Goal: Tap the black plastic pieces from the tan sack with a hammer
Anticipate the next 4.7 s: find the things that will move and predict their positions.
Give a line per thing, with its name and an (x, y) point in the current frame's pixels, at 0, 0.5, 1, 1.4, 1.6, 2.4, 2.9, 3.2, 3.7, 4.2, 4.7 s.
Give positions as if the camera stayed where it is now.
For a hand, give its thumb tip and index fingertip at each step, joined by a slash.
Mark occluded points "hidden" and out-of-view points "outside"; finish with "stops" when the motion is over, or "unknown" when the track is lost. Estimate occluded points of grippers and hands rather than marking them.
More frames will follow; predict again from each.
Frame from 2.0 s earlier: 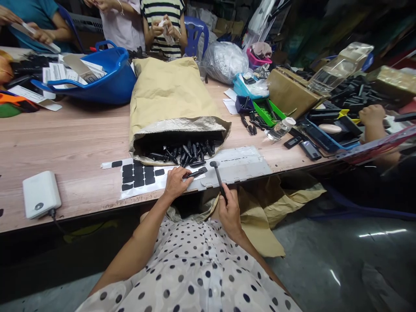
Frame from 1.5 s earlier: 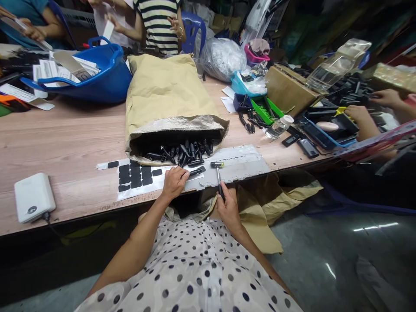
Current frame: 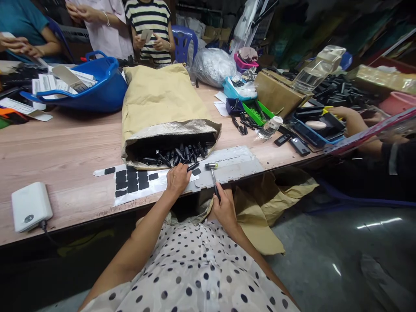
small hammer with black handle: (214, 181) (215, 181) (204, 188) (202, 189) (198, 190) (214, 183) stops
black plastic piece: (192, 167) (189, 179) (189, 179) (188, 180) (187, 180) (190, 178) (189, 178) (194, 188) hidden hidden hidden
black plastic piece: hidden hidden hidden hidden hidden hidden hidden hidden hidden (167, 165) (175, 168)
left hand: (190, 171)/(189, 170) (186, 182)/(186, 180) (187, 181)/(188, 179) (187, 181)/(188, 179) (187, 182)/(189, 180) (186, 180)/(187, 180) (184, 180)/(187, 179) (187, 190)/(190, 188) (192, 208)/(190, 204) (169, 165)/(165, 167) (176, 175)/(174, 174)
right hand: (215, 195)/(214, 180) (215, 196)/(216, 182) (207, 204)/(205, 191) (205, 204)/(201, 192) (202, 205)/(198, 193) (214, 197)/(213, 185) stops

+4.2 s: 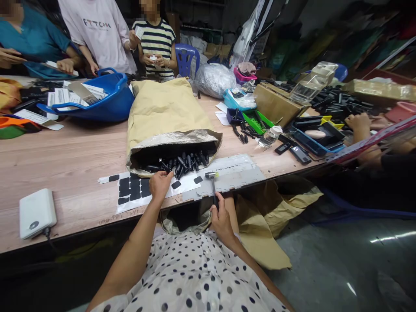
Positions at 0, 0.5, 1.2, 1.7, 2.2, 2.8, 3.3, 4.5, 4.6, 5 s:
small hammer with black handle: (214, 190) (214, 190) (207, 194) (203, 195) (199, 199) (215, 189) stops
black plastic piece: (170, 172) (177, 176) (190, 185) (189, 186) (188, 186) (192, 183) (190, 183) hidden hidden hidden
left hand: (171, 172)/(168, 175) (178, 182)/(176, 181) (187, 188)/(187, 186) (188, 188)/(188, 186) (187, 189)/(188, 186) (186, 184)/(188, 187) (183, 181)/(181, 192) (182, 176)/(178, 177) (179, 172)/(175, 171) (170, 175)/(169, 180)
right hand: (214, 205)/(214, 192) (213, 204)/(214, 192) (210, 210)/(208, 195) (209, 210)/(204, 195) (204, 213)/(198, 198) (216, 205)/(215, 191) (215, 204)/(214, 189) stops

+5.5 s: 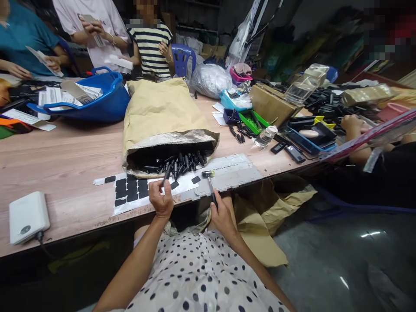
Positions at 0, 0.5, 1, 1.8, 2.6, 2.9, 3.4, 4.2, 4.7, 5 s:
small hammer with black handle: (211, 189) (212, 189) (206, 195) (204, 196) (217, 188) stops
black plastic piece: (166, 176) (193, 185) (190, 185) (191, 186) (193, 185) (194, 185) (197, 214) hidden hidden hidden
black plastic piece: hidden hidden hidden hidden hidden hidden hidden (174, 168) (188, 183) (188, 185)
left hand: (167, 181)/(168, 185) (192, 188)/(190, 183) (191, 188)/(191, 186) (190, 189)/(192, 186) (190, 187)/(191, 187) (190, 186)/(191, 186) (192, 214)/(194, 213) (176, 169)/(172, 171) (183, 184)/(183, 184) (188, 187)/(187, 185)
right hand: (212, 203)/(211, 188) (211, 203)/(212, 189) (211, 213)/(208, 198) (208, 214)/(204, 199) (217, 204)/(217, 190) (216, 204)/(216, 190) stops

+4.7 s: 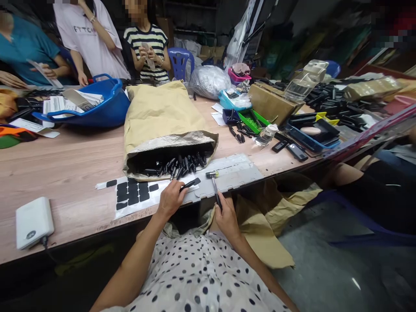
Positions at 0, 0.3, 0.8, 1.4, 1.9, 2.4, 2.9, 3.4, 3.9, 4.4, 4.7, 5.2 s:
small hammer with black handle: (215, 189) (216, 189) (203, 195) (201, 194) (210, 189) (214, 188) (214, 187) (214, 187) (213, 187) (214, 187) (214, 190) (204, 198)
black plastic piece: (188, 185) (189, 187) (188, 185) (187, 186) (188, 186) (188, 184) (194, 198) hidden hidden hidden hidden hidden
black plastic piece: hidden hidden hidden hidden hidden hidden hidden hidden (179, 176) (188, 187) stops
left hand: (184, 186)/(183, 186) (188, 189)/(187, 186) (186, 187)/(187, 185) (186, 189)/(188, 185) (187, 189)/(187, 186) (183, 183)/(184, 192) (188, 197)/(190, 200) (187, 199)/(187, 196) (178, 179)/(177, 177) (187, 190)/(187, 187) stops
right hand: (216, 204)/(214, 190) (215, 203)/(215, 190) (211, 208)/(204, 197) (208, 208)/(202, 196) (217, 203)/(211, 191) (217, 202)/(213, 188) (216, 201)/(213, 188) (216, 201)/(213, 188) (216, 201)/(213, 188) (215, 201)/(213, 188) (213, 205)/(212, 192) (208, 215)/(204, 201)

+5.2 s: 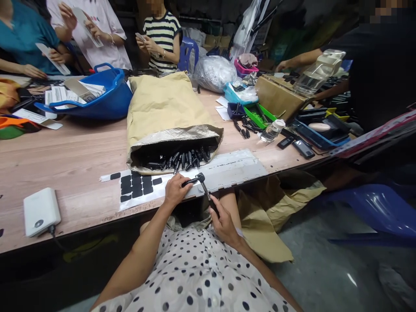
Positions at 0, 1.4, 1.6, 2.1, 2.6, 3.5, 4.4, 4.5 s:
small hammer with black handle: (207, 192) (217, 184) (216, 184) (216, 184) (216, 184) (207, 192) (212, 186) (215, 185)
black plastic piece: (190, 181) (194, 187) (197, 201) hidden hidden hidden hidden hidden
black plastic piece: hidden hidden hidden (177, 168) (175, 177) (190, 182) stops
left hand: (189, 183)/(191, 180) (192, 187)/(193, 188) (196, 201)/(197, 200) (179, 172)/(176, 171) (176, 179)/(175, 176) (189, 184)/(190, 181) stops
right hand: (211, 209)/(207, 195) (217, 200)/(216, 186) (217, 200)/(216, 186) (216, 199)/(215, 185) (216, 199)/(215, 185) (210, 206)/(205, 195) (214, 202)/(213, 189) (217, 200)/(215, 187)

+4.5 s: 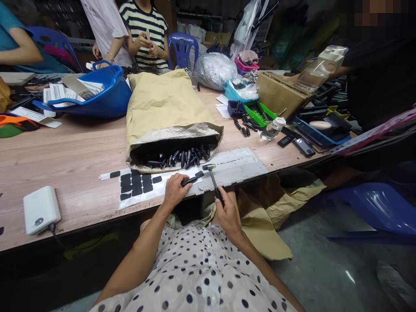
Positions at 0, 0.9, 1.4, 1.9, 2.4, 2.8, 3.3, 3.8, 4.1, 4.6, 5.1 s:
small hammer with black handle: (214, 183) (215, 181) (214, 182) (214, 182) (214, 182) (210, 188) (206, 189) (209, 187) (216, 183) stops
black plastic piece: (190, 180) (200, 207) hidden hidden hidden hidden hidden hidden hidden hidden hidden
black plastic piece: hidden hidden hidden (187, 163) (191, 181) (190, 181) (189, 181) (189, 181) (190, 180) (190, 177) (195, 190)
left hand: (188, 184)/(189, 180) (194, 207)/(197, 204) (191, 170)/(187, 167) (186, 168)/(185, 167) (190, 183)/(190, 181) (189, 183)/(189, 180) (189, 183)/(190, 180) (189, 184)/(190, 180) (189, 183)/(189, 180) (187, 179)/(189, 179) (192, 191)/(194, 189)
right hand: (217, 198)/(215, 185) (215, 198)/(214, 184) (215, 198)/(214, 183) (214, 197)/(213, 183) (213, 196)/(213, 184) (212, 201)/(209, 189) (210, 203)/(205, 190) (213, 201)/(210, 188) (218, 198)/(216, 185) stops

